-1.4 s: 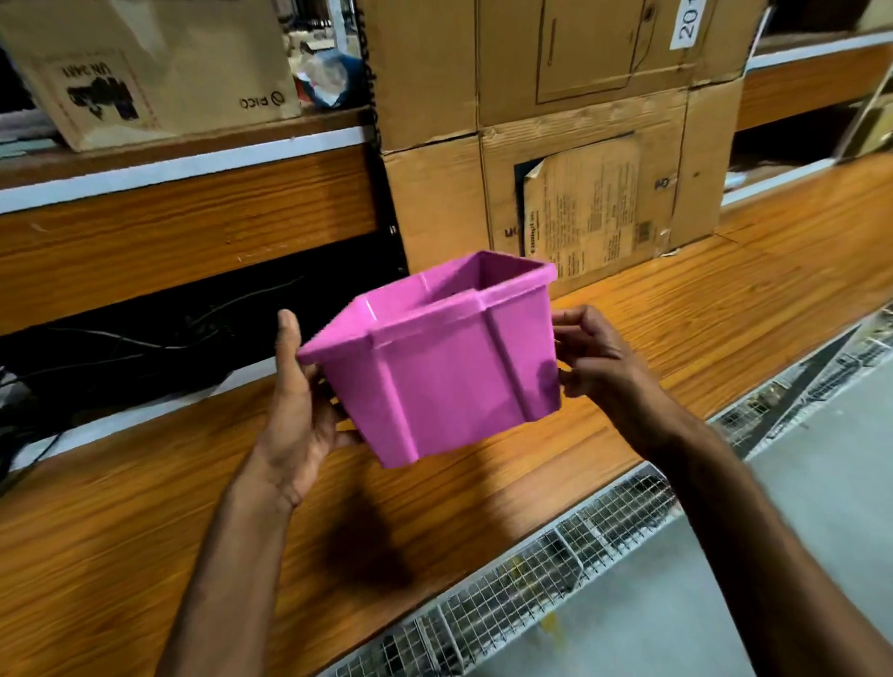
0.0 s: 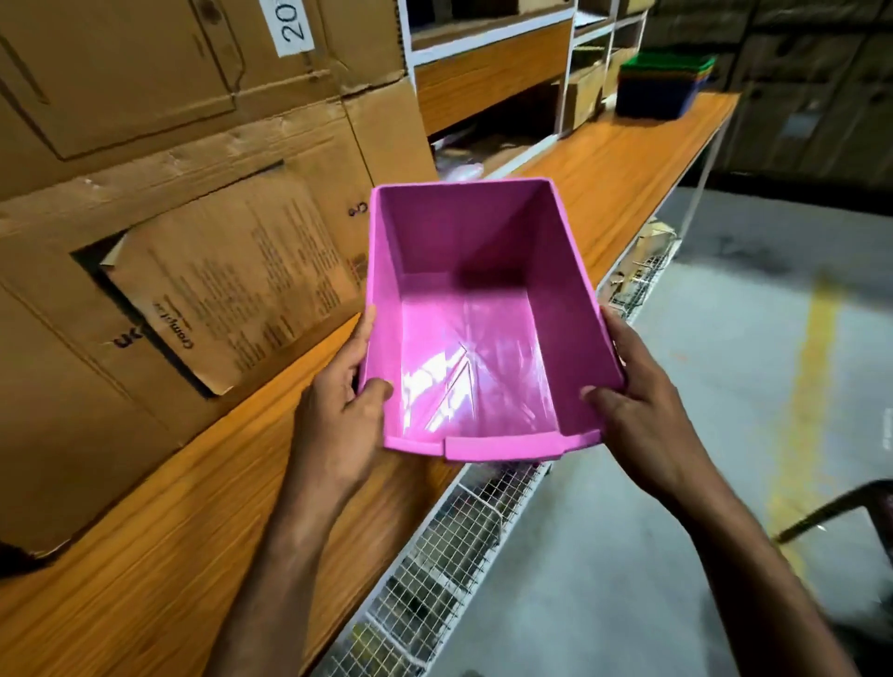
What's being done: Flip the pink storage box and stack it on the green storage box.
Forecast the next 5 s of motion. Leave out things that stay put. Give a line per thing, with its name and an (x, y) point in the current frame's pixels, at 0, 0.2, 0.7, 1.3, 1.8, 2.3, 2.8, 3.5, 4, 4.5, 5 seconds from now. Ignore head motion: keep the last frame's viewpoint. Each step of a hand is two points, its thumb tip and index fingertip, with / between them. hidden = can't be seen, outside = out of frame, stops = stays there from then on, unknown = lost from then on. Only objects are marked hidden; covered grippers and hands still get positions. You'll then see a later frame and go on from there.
pink storage box: (481, 321) (570, 277) (733, 231) (769, 184) (780, 104) (784, 36) (728, 5) (696, 14) (688, 45) (684, 55) (687, 52)
left hand: (397, 382)/(388, 304) (488, 318)/(489, 242) (656, 260)/(648, 221) (714, 178)/(726, 171) (737, 118)/(737, 103) (757, 48)/(749, 36) (710, 21)/(704, 5) (696, 20)/(679, 14) (683, 47)/(670, 43) (678, 65)/(663, 63) (680, 66)/(673, 66)
right hand: (598, 402)/(597, 302) (667, 377)/(684, 286) (794, 314)/(835, 249) (831, 199)/(818, 181) (826, 131)/(830, 102) (823, 62)/(829, 32) (759, 23)/outside (714, 29)/(705, 9) (705, 46)/(692, 36) (706, 54)/(690, 50) (706, 52)/(694, 46)

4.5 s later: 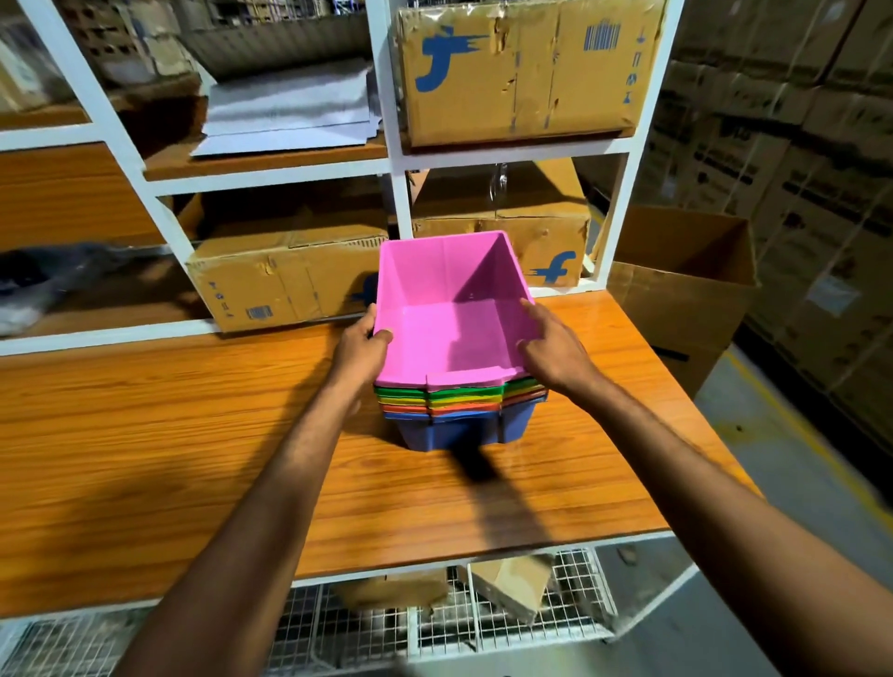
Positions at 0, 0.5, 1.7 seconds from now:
left hand: (385, 334)/(372, 306) (381, 343)/(392, 328) (379, 430)/(389, 386)
right hand: (527, 347)/(524, 303) (523, 340)/(529, 300) (535, 455)/(521, 391)

